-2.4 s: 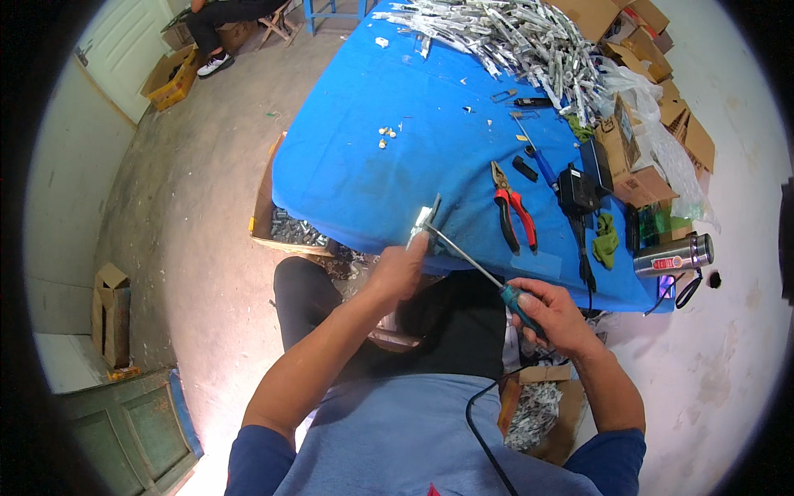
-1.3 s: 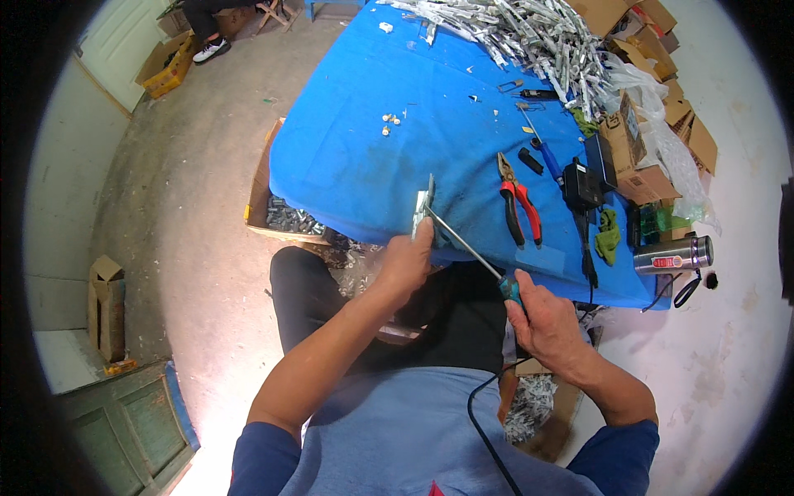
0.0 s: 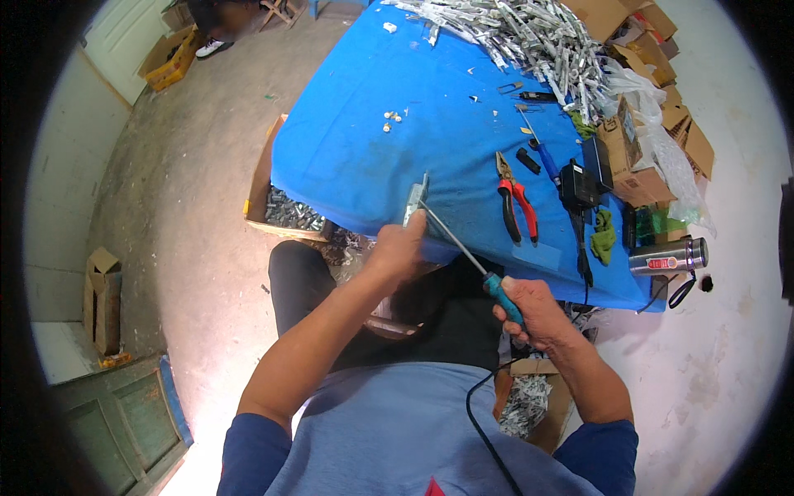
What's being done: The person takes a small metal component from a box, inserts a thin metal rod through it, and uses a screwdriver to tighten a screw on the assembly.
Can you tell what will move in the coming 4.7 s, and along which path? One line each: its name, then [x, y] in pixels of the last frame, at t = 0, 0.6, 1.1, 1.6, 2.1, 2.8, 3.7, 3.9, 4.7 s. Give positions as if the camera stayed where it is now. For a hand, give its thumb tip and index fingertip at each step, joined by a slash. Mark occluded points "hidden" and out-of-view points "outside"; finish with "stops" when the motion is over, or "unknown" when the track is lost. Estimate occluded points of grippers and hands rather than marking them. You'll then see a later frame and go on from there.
teal-handled screwdriver: [476, 264] [477, 267] [480, 257] [487, 259] [491, 258] [489, 232] [499, 247] [502, 243] [500, 230]
right hand: [505, 277]/[495, 300] [516, 298]/[496, 284] [504, 298]/[509, 264] [522, 296]/[511, 273] [527, 291]/[516, 265] [527, 254]/[509, 237] [538, 277]/[526, 255] [538, 275]/[527, 250] [540, 260]/[528, 239]

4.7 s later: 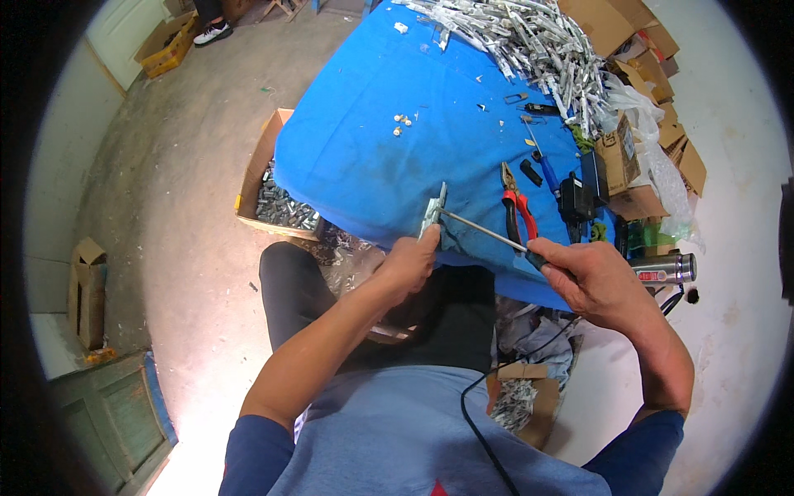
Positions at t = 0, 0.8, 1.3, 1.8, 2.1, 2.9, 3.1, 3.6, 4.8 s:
teal-handled screwdriver: [511, 243] [507, 251] [513, 249] [501, 254] [503, 261] [502, 251] [504, 250] [509, 256] [506, 261]
right hand: [548, 274]/[537, 253] [537, 280]/[530, 256] [540, 270]/[529, 251] [531, 288]/[518, 260] [522, 294]/[515, 260] [531, 283]/[520, 257] [535, 268]/[517, 255] [532, 287]/[525, 261] [527, 290]/[521, 263]

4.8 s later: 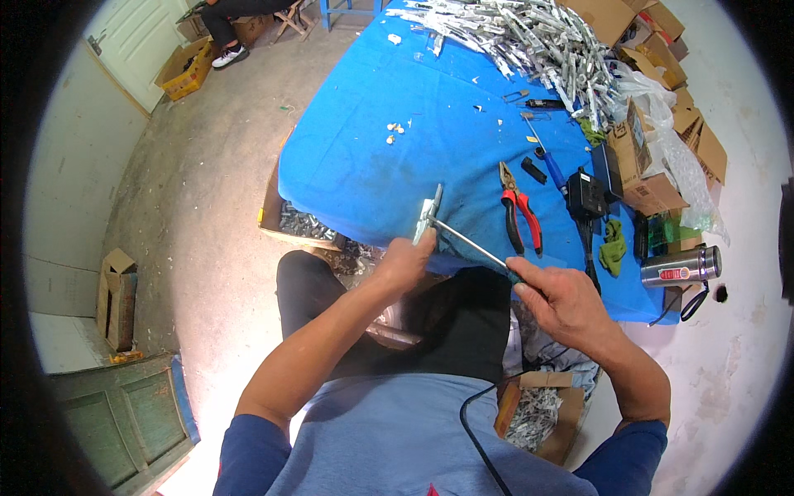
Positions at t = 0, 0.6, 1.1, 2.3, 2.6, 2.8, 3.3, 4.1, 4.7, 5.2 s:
teal-handled screwdriver: [499, 262] [498, 261] [493, 274] [497, 238] [513, 241] [510, 250] [505, 247] [503, 257] [487, 273] [481, 282]
right hand: [522, 291]/[515, 263] [529, 271]/[511, 264] [517, 306]/[511, 278] [522, 261]/[512, 244] [542, 265]/[533, 243] [545, 276]/[534, 254] [536, 271]/[527, 252] [532, 282]/[524, 259] [516, 291]/[501, 282] [502, 311]/[499, 287]

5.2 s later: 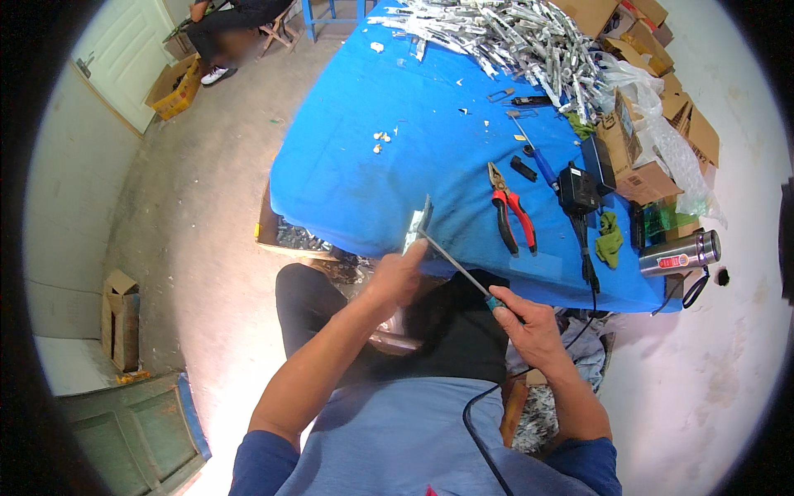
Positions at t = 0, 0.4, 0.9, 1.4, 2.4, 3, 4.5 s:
teal-handled screwdriver: [476, 284] [478, 283] [482, 279] [483, 279] [487, 271] [494, 272] [492, 259]
left hand: [421, 239]/[402, 271] [404, 232]/[400, 265] [407, 231]/[404, 267] [411, 234]/[406, 263] [417, 231]/[405, 269] stops
right hand: [498, 312]/[495, 288] [502, 311]/[498, 288] [506, 309]/[502, 284] [508, 308]/[502, 284] [516, 303]/[509, 278] [522, 298]/[514, 273] [518, 289]/[505, 264]

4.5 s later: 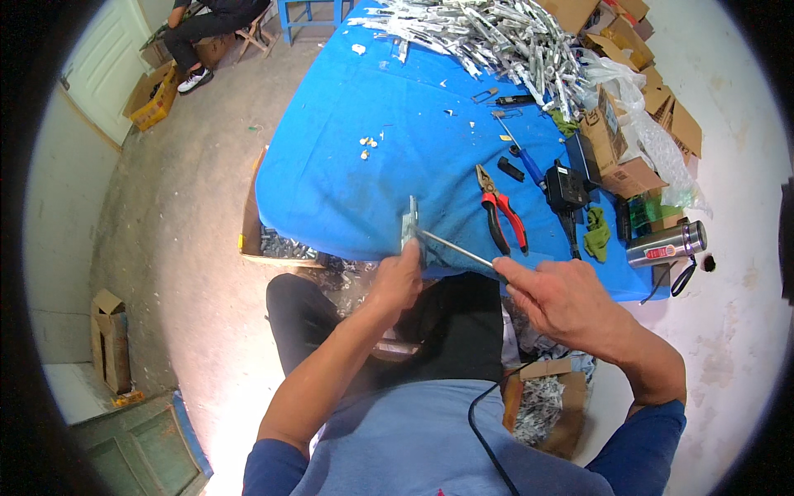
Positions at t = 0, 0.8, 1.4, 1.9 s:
teal-handled screwdriver: [489, 263] [487, 261] [481, 274] [477, 277]
right hand: [516, 291]/[502, 267] [510, 285]/[499, 262] [506, 298]/[496, 274] [503, 297]/[490, 283]

